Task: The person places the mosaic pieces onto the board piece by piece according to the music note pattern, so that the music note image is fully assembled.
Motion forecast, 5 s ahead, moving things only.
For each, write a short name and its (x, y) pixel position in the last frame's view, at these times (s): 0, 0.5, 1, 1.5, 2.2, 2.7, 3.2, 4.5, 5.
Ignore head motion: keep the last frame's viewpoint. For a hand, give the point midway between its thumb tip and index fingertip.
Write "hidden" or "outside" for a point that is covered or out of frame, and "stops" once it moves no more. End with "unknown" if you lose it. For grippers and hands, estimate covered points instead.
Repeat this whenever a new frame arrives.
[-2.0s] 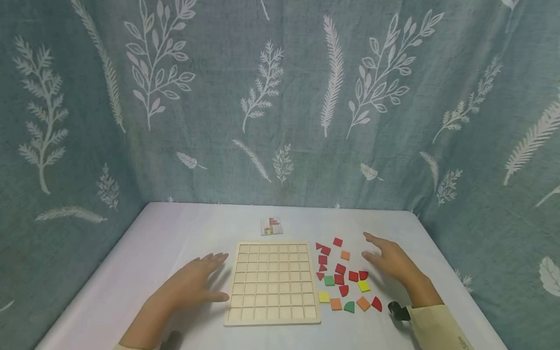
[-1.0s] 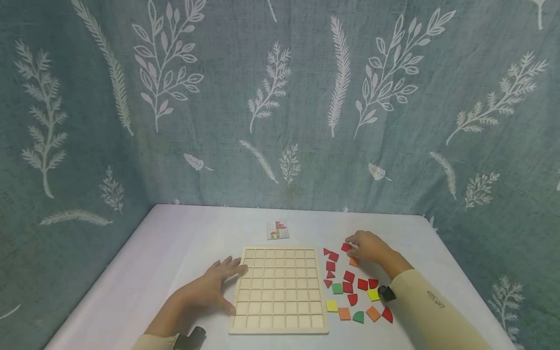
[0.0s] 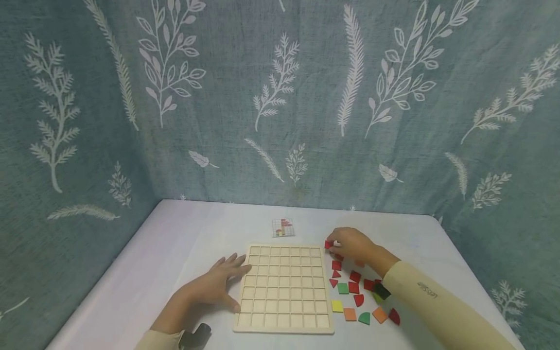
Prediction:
red square tile: (329, 245) (295, 247) (287, 256) stops
right hand: (319, 248) (286, 250) (279, 257) (277, 257) (277, 258) (282, 257) (315, 255) (321, 256) (302, 253)

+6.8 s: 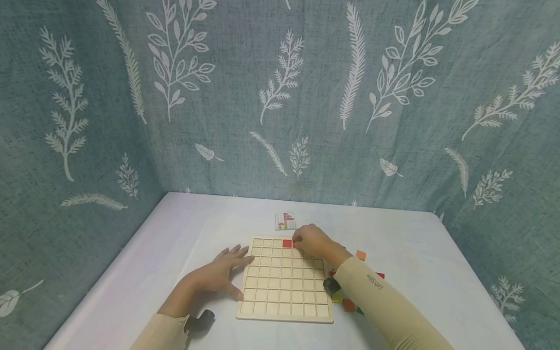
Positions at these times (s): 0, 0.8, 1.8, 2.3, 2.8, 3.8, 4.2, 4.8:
red square tile: (337, 259) (337, 259) (337, 258) (330, 255) (306, 251) (286, 252) stops
right hand: (287, 243) (303, 243) (330, 259) (323, 255) (298, 251) (280, 252) stops

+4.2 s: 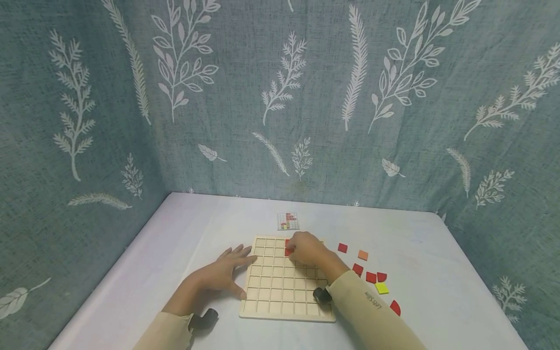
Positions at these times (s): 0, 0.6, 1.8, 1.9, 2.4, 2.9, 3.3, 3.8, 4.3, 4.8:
red square tile: (342, 248) (342, 248) (342, 248) (342, 248) (339, 248) (323, 248) (313, 251) (302, 252) stops
right hand: (283, 254) (285, 251) (331, 245) (333, 245) (331, 248) (315, 248) (305, 250) (295, 251) (291, 252) (291, 253)

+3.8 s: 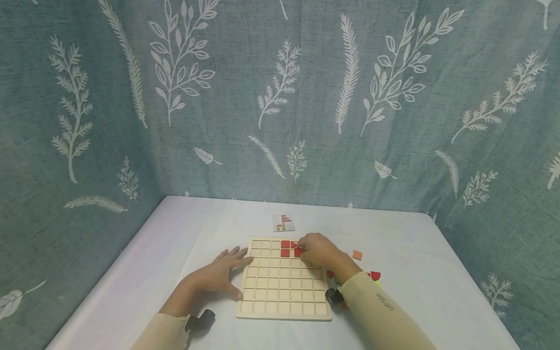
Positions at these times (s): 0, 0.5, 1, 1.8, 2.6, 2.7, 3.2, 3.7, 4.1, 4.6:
red triangle tile: hidden hidden hidden hidden hidden hidden hidden (330, 252) (314, 248) (304, 251)
right hand: (291, 252) (287, 253) (287, 253) (292, 251) (319, 259) (321, 260) (325, 263) (318, 254) (303, 251) (294, 252)

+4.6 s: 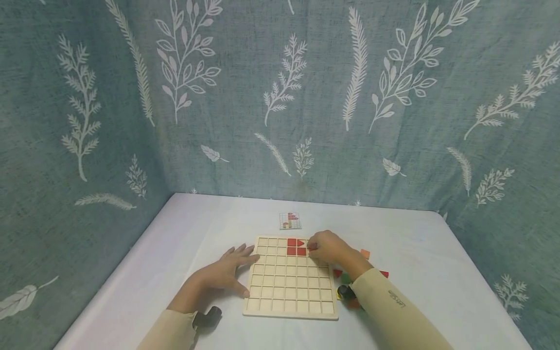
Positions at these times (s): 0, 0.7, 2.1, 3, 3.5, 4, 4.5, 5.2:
red square tile: hidden hidden hidden (359, 265) (347, 258) (324, 254) (305, 257) (293, 259)
right hand: (300, 250) (301, 250) (330, 254) (350, 266) (338, 259) (315, 255) (296, 256) (285, 258)

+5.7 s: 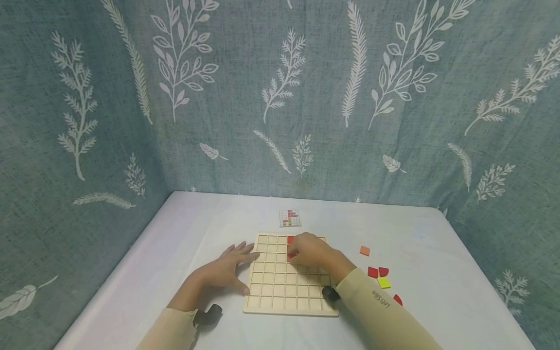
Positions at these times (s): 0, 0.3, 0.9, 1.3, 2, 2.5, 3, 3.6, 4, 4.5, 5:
red square tile: (358, 275) (358, 275) (358, 275) (358, 275) (358, 275) (358, 275) (356, 272) (355, 266) (338, 257) (312, 256) (303, 257)
right hand: (282, 259) (281, 259) (283, 259) (293, 257) (330, 258) (346, 273) (345, 272) (349, 269) (329, 259) (306, 255) (297, 256)

